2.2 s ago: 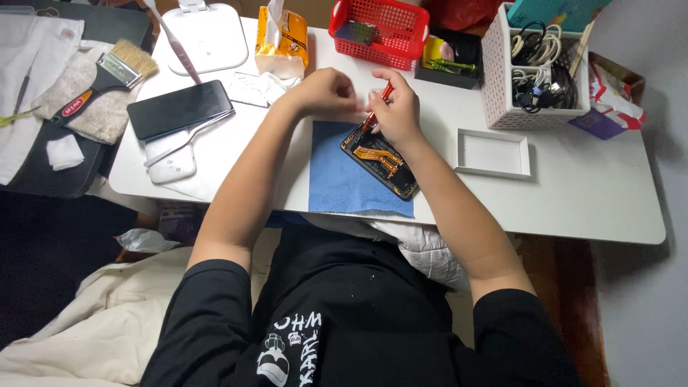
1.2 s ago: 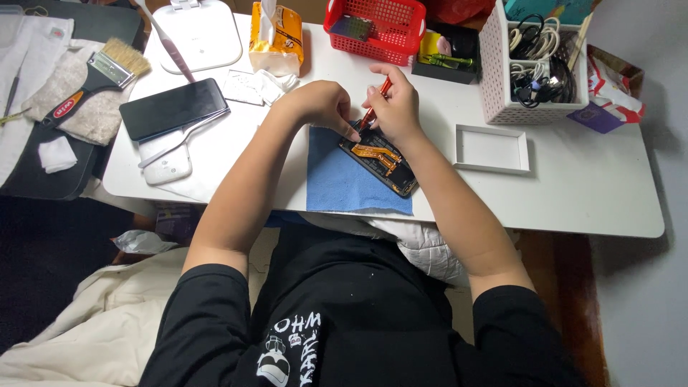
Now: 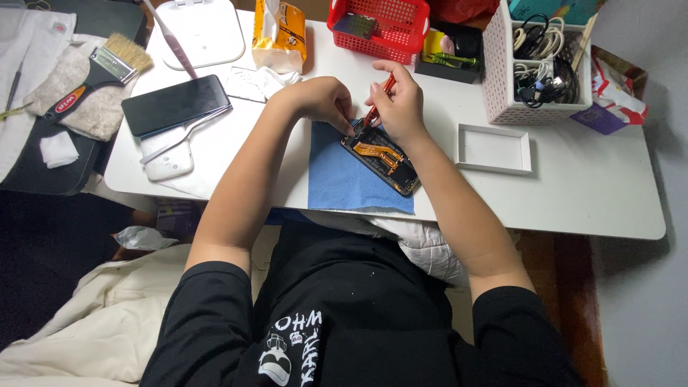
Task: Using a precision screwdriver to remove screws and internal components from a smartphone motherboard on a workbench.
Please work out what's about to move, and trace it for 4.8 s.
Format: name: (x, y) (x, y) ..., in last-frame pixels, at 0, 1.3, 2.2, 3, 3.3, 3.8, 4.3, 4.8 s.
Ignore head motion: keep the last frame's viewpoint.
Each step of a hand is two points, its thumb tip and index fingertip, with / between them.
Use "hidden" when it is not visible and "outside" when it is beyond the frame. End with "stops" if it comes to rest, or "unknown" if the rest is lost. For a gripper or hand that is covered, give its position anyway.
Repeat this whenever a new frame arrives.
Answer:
red precision screwdriver: (377, 104) (379, 104) (388, 98) (391, 94) (392, 94) (409, 81) (404, 74) (385, 72)
left hand: (350, 137)/(346, 121) (351, 128)/(348, 120) (361, 127)/(363, 126) (364, 126)/(363, 126) (368, 127)/(364, 126) (369, 109)/(367, 109) (365, 59)/(359, 64) (344, 36)/(346, 35)
right hand: (373, 84)/(371, 67) (380, 81)/(378, 62) (391, 72)/(392, 55) (395, 71)/(397, 53) (394, 71)/(397, 53) (412, 62)/(435, 40) (391, 62)/(395, 68) (389, 72)/(383, 76)

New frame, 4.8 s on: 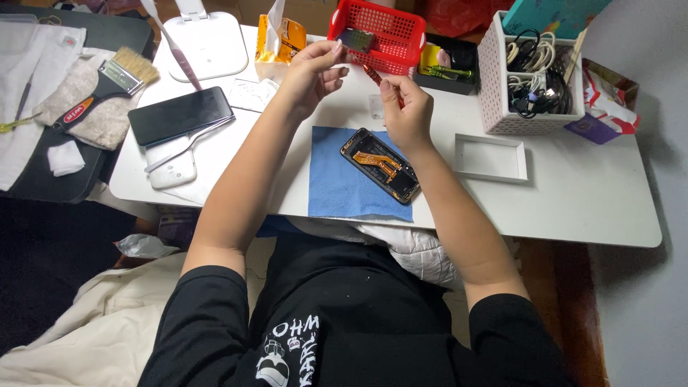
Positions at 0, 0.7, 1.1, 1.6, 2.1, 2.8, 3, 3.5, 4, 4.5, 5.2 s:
red precision screwdriver: (382, 83) (376, 82) (375, 82) (374, 84) (371, 83) (369, 88) (370, 87) (371, 88) (376, 85) (388, 78) (408, 68)
left hand: (342, 49)/(344, 48) (346, 50)/(349, 58) (346, 52)/(348, 61) (346, 54)/(348, 62) (346, 52)/(348, 60) (348, 55)/(354, 68) (348, 56)/(354, 69) (350, 56)/(356, 69) (345, 50)/(364, 67) (351, 64)/(350, 85) (361, 96)/(346, 102)
right hand: (385, 83)/(380, 86) (380, 85)/(377, 86) (379, 86)/(377, 86) (378, 85)/(376, 85) (376, 88)/(375, 86) (372, 90)/(374, 82) (372, 90)/(374, 82) (371, 91)/(373, 83) (376, 87)/(377, 76) (387, 81)/(387, 74) (409, 70)/(410, 66)

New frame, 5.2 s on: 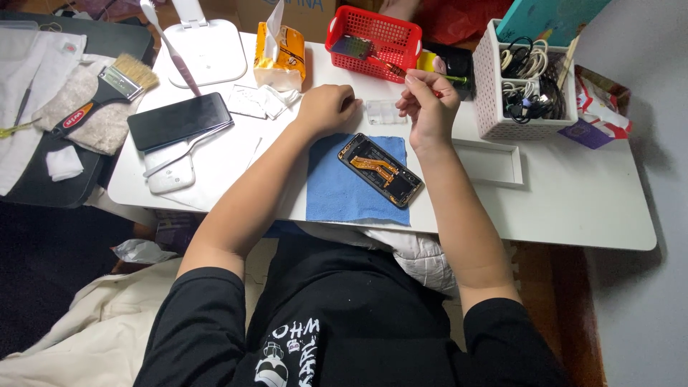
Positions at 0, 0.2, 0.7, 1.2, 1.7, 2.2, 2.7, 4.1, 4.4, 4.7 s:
red precision screwdriver: (406, 75) (409, 77) (399, 88) (368, 116) (368, 115) (361, 121) (358, 123) stops
right hand: (408, 78)/(409, 74) (411, 75)/(412, 75) (411, 69)/(397, 86) (365, 101)/(363, 122) (371, 98)/(362, 119) (363, 104)/(357, 121) (360, 106)/(355, 123) (357, 113)/(354, 124) stops

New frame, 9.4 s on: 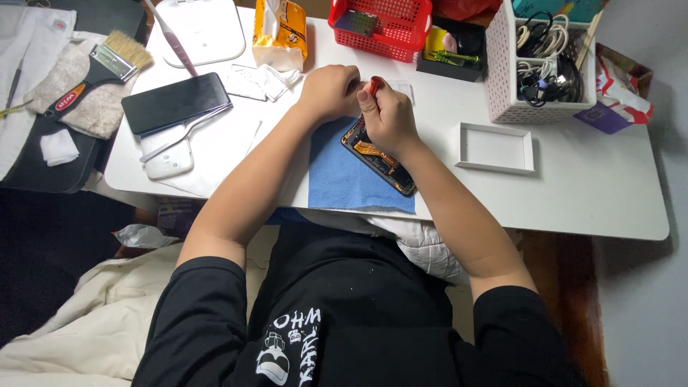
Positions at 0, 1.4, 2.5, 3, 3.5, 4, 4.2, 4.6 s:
left hand: (369, 87)/(348, 93) (356, 90)/(351, 90) (358, 96)/(356, 84) (358, 97)/(353, 88) (362, 95)/(359, 84) (362, 86)/(356, 84) (362, 87)/(355, 82) (354, 93)/(355, 85)
right hand: (362, 94)/(367, 99) (338, 115)/(344, 79) (349, 104)/(340, 67) (351, 106)/(343, 70) (346, 108)/(342, 75) (347, 116)/(344, 73) (351, 117)/(343, 77) (348, 122)/(337, 80)

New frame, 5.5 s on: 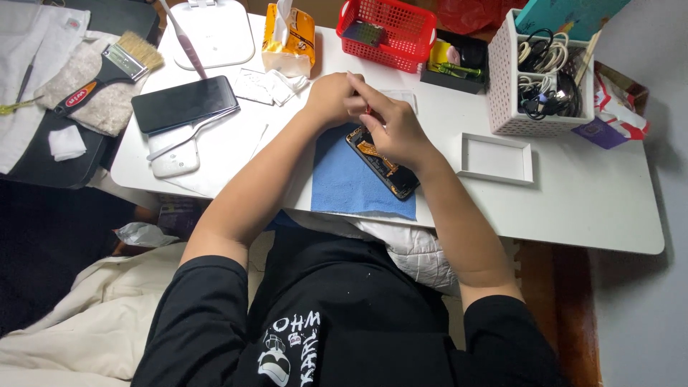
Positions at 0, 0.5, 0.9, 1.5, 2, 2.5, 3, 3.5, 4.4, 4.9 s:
red precision screwdriver: (368, 111) (373, 108) (415, 87) (405, 92) (406, 91) (406, 90) (400, 96) stops
opened smartphone with orange flex cables: (383, 161) (383, 161) (383, 161) (383, 161) (383, 161) (383, 161) (383, 161) (389, 160) (362, 123) (362, 124)
left hand: (363, 104)/(363, 95) (371, 94)/(352, 103) (369, 94)/(355, 100) (370, 95)/(355, 99) (369, 94)/(355, 99) (370, 94)/(355, 99) (369, 92)/(354, 97) (377, 132)/(363, 100) (347, 95)/(349, 87) (349, 94)/(350, 87)
right hand: (365, 115)/(354, 78) (365, 113)/(358, 78) (420, 69)/(425, 52) (404, 80)/(407, 61) (405, 79)/(407, 59) (408, 77)/(410, 58) (397, 81)/(405, 57) (407, 77)/(412, 55) stops

